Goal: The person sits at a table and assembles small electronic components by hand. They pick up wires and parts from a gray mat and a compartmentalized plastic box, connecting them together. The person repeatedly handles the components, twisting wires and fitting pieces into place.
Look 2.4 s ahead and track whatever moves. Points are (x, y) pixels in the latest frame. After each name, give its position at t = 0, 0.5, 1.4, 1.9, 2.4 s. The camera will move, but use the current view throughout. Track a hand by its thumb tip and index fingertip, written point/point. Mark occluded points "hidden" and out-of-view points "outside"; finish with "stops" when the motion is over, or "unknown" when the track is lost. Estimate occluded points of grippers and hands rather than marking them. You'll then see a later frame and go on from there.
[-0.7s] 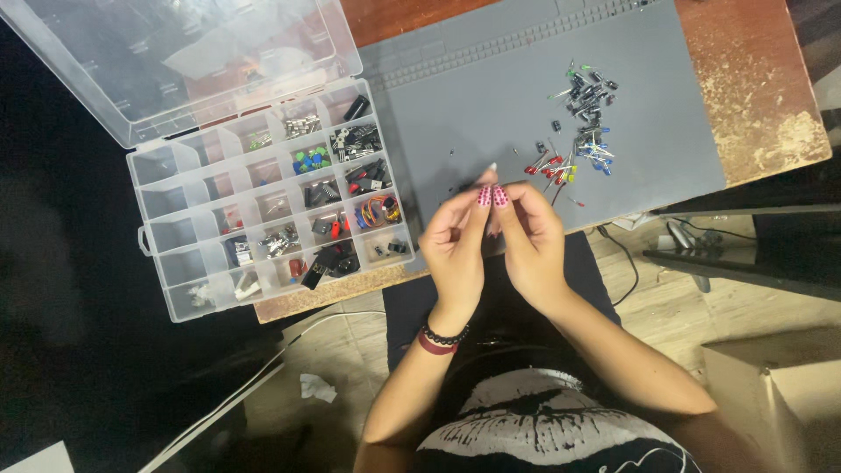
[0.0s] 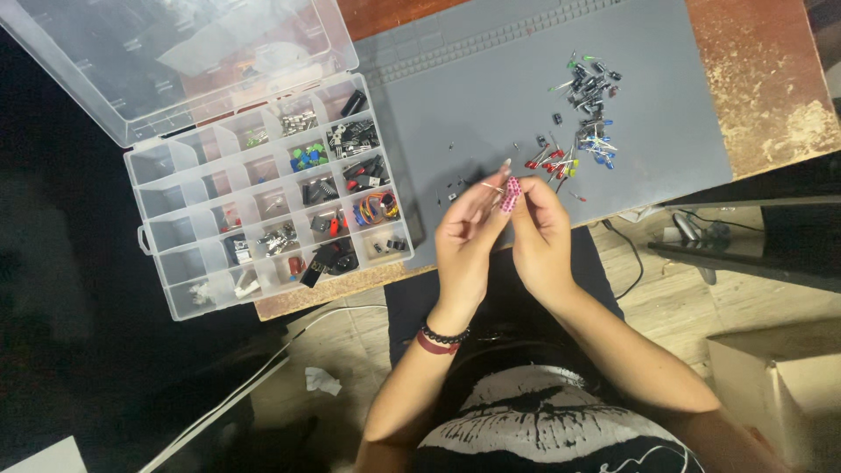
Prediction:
small electronic component with wire leads: (501, 189) (497, 214) (488, 206) (453, 207) (348, 216)
left hand: (513, 203)/(502, 176) (493, 211)/(490, 196) (491, 217)/(492, 209) (447, 215)/(450, 207) (340, 228)/(343, 212)
right hand: (510, 188)/(496, 209) (511, 186)/(511, 176) (495, 193)/(493, 194) (460, 204)/(465, 200) (463, 185)/(467, 185)

